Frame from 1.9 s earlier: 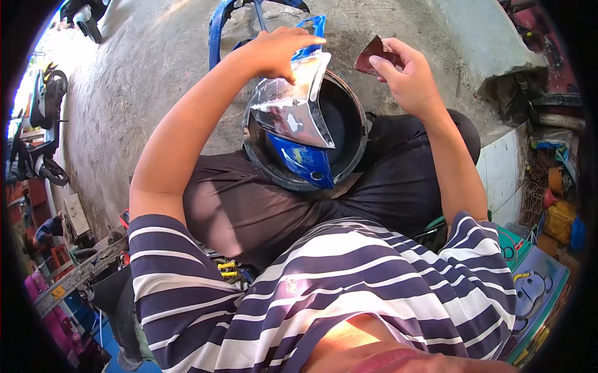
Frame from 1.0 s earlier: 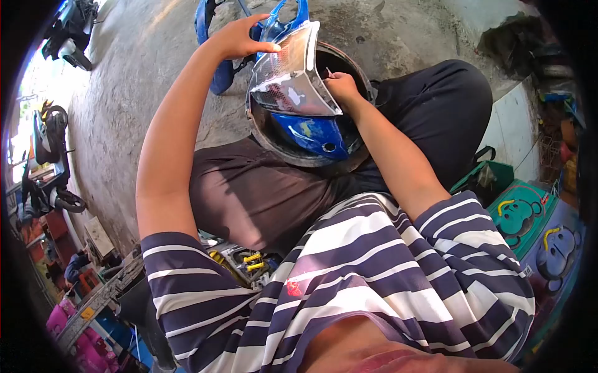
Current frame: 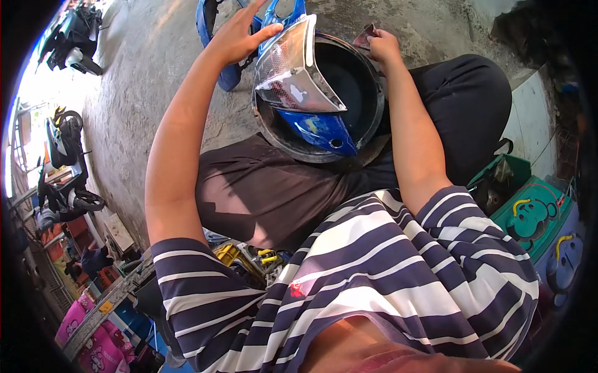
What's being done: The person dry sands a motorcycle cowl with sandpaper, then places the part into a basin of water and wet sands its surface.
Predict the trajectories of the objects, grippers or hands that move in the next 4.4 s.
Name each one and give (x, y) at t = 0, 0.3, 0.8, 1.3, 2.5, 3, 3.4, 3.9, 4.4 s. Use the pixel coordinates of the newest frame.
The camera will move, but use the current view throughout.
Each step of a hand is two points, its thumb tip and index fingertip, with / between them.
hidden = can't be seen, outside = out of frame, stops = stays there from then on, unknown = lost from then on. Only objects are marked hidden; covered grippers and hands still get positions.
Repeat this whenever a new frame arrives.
blue motorcycle cowl with clear headlight lens: (293, 75) (293, 75) (295, 74) (293, 76) (280, 61) (279, 69) (299, 73) (299, 87) (302, 95)
reddish-brown piece of sandpaper: (364, 37) (360, 38) (355, 37) (351, 43) stops
left hand: (276, 28)/outside (276, 30)/outside (275, 33)/(264, 3) (271, 36)/(256, 12) outside (268, 15)/outside (302, 46)/(292, 16) (291, 86)/(295, 45) (306, 91)/(296, 65)
right hand: (367, 37)/(363, 33) (362, 37)/(358, 32) (352, 41)/(345, 40) (328, 58)/(328, 54) (335, 82)/(330, 87) (336, 78)/(332, 83) (325, 74)/(317, 80) (342, 52)/(333, 56) (352, 56)/(340, 65)

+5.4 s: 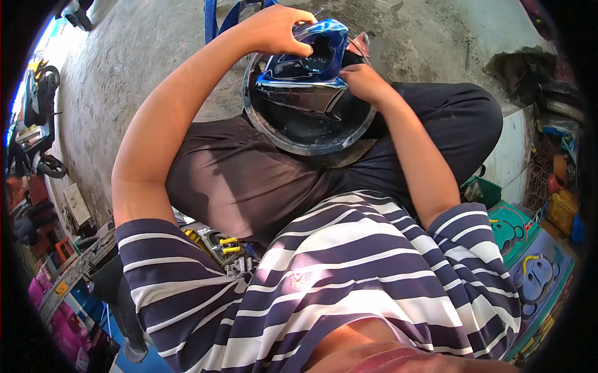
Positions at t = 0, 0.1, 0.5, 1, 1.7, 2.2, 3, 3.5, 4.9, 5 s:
left hand: (305, 51)/(312, 27) (303, 51)/(313, 27) (306, 62)/(310, 28) (310, 68)/(312, 38) (310, 68)/(310, 35) (311, 68)/(311, 37) (313, 69)/(310, 38) (312, 70)/(311, 37) (309, 67)/(321, 14) (309, 68)/(321, 15)
right hand: (340, 76)/(337, 77) (330, 70)/(326, 74) (315, 70)/(308, 75) (337, 61)/(338, 69) (353, 73)/(347, 78) (323, 73)/(313, 75) (343, 73)/(338, 81) (320, 80)/(318, 83) (321, 77)/(317, 78) (315, 85)/(313, 85)

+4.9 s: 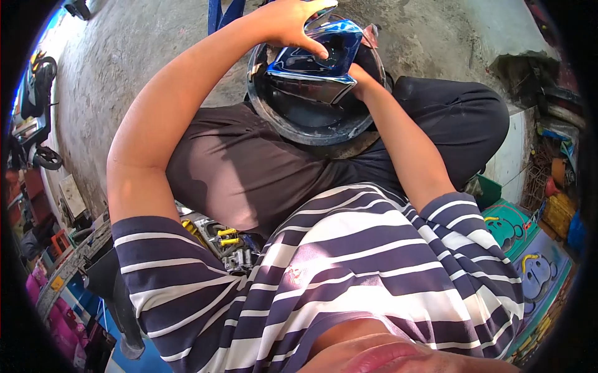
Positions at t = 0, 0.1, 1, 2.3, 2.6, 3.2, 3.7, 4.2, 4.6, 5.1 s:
blue motorcycle cowl with clear headlight lens: (316, 69) (315, 69) (314, 69) (312, 70) (312, 70) (313, 69) (313, 69) (312, 70) (312, 68) (307, 57)
left hand: (320, 54)/(334, 1) (320, 55)/(334, 3) (320, 54)/(333, 3) (320, 56)/(331, 4) (319, 54)/(331, 4) (319, 51)/(333, 3) (317, 51)/(333, 3) (318, 50)/(333, 3) (314, 49)/(335, 3) (312, 11)/outside
right hand: (328, 66)/(324, 67) (321, 74)/(319, 74) (358, 61)/(351, 70) (359, 51)/(354, 68) (355, 60)/(345, 71) (325, 75)/(322, 82) (360, 47)/(355, 60) (344, 55)/(341, 71) (345, 81)/(346, 72) (336, 68)/(325, 67)

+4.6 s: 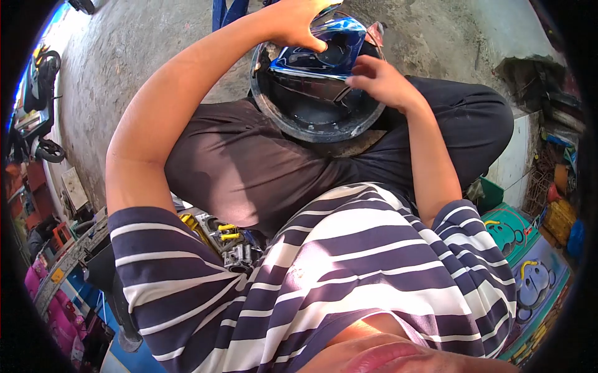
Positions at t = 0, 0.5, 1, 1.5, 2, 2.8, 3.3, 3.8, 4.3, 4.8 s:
blue motorcycle cowl with clear headlight lens: (316, 65) (311, 54) (309, 45) (312, 37) (317, 41) (322, 48) (330, 47) (327, 49) (320, 47) (319, 31)
reddish-brown piece of sandpaper: (375, 35) (375, 35) (375, 35) (375, 35) (375, 35) (375, 35) (375, 35) (387, 25) outside outside
left hand: (318, 46)/(340, 0) (315, 8)/outside outside outside outside (316, 44)/outside (321, 46)/outside (325, 48)/outside (328, 50)/outside (325, 52)/(327, 13)
right hand: (349, 79)/(350, 70) (339, 66)/(329, 64) (342, 12)/(340, 5) outside outside outside (375, 13)/(381, 17) (385, 23)/(380, 21) outside (371, 30)/(357, 15)

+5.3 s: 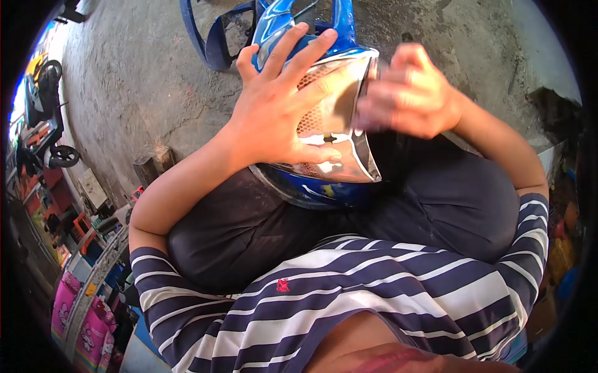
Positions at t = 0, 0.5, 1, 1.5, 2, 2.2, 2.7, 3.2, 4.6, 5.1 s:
blue motorcycle cowl with clear headlight lens: (320, 114) (325, 108) (325, 107) (325, 107) (328, 107) (328, 110) (332, 108) stops
reddish-brown piece of sandpaper: (366, 107) (372, 88) (371, 83) (373, 85) (374, 103) (369, 126) (376, 111) (386, 80) (380, 102) (379, 95)
left hand: (325, 148)/(340, 75) (322, 145)/(339, 70) (323, 144)/(341, 67) (323, 145)/(343, 66) (325, 144)/(345, 66) (323, 145)/(347, 67) (325, 141)/(353, 67) (329, 144)/(355, 70) (327, 143)/(355, 65) (326, 141)/(357, 64)
right hand: (382, 121)/(368, 105) (390, 103)/(374, 91) (386, 98)/(371, 86) (390, 101)/(374, 93) (390, 109)/(375, 98) (387, 136)/(367, 133) (395, 119)/(388, 110) (391, 93)/(386, 78) (387, 111)/(385, 98) (394, 101)/(384, 86)

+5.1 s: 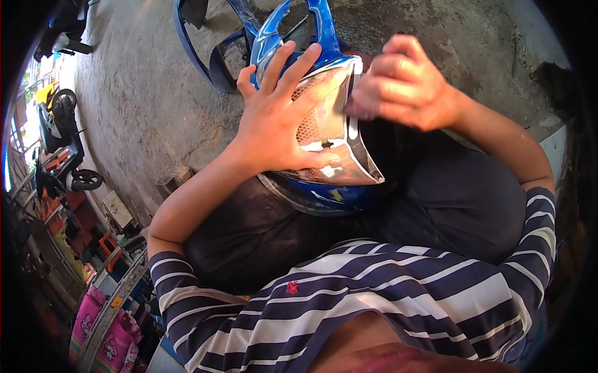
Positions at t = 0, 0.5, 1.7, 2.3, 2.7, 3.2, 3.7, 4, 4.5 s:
reddish-brown piece of sandpaper: (359, 103) (361, 97) (363, 85) (363, 107) (363, 86) (363, 100) (362, 116) (362, 94) (363, 105)
right hand: (379, 105)/(363, 93) (378, 99)/(365, 87) (380, 90)/(367, 75) (385, 120)/(360, 116) (385, 101)/(361, 91) (389, 111)/(365, 106) (384, 125)/(358, 120) (391, 107)/(363, 96) (386, 114)/(360, 106)

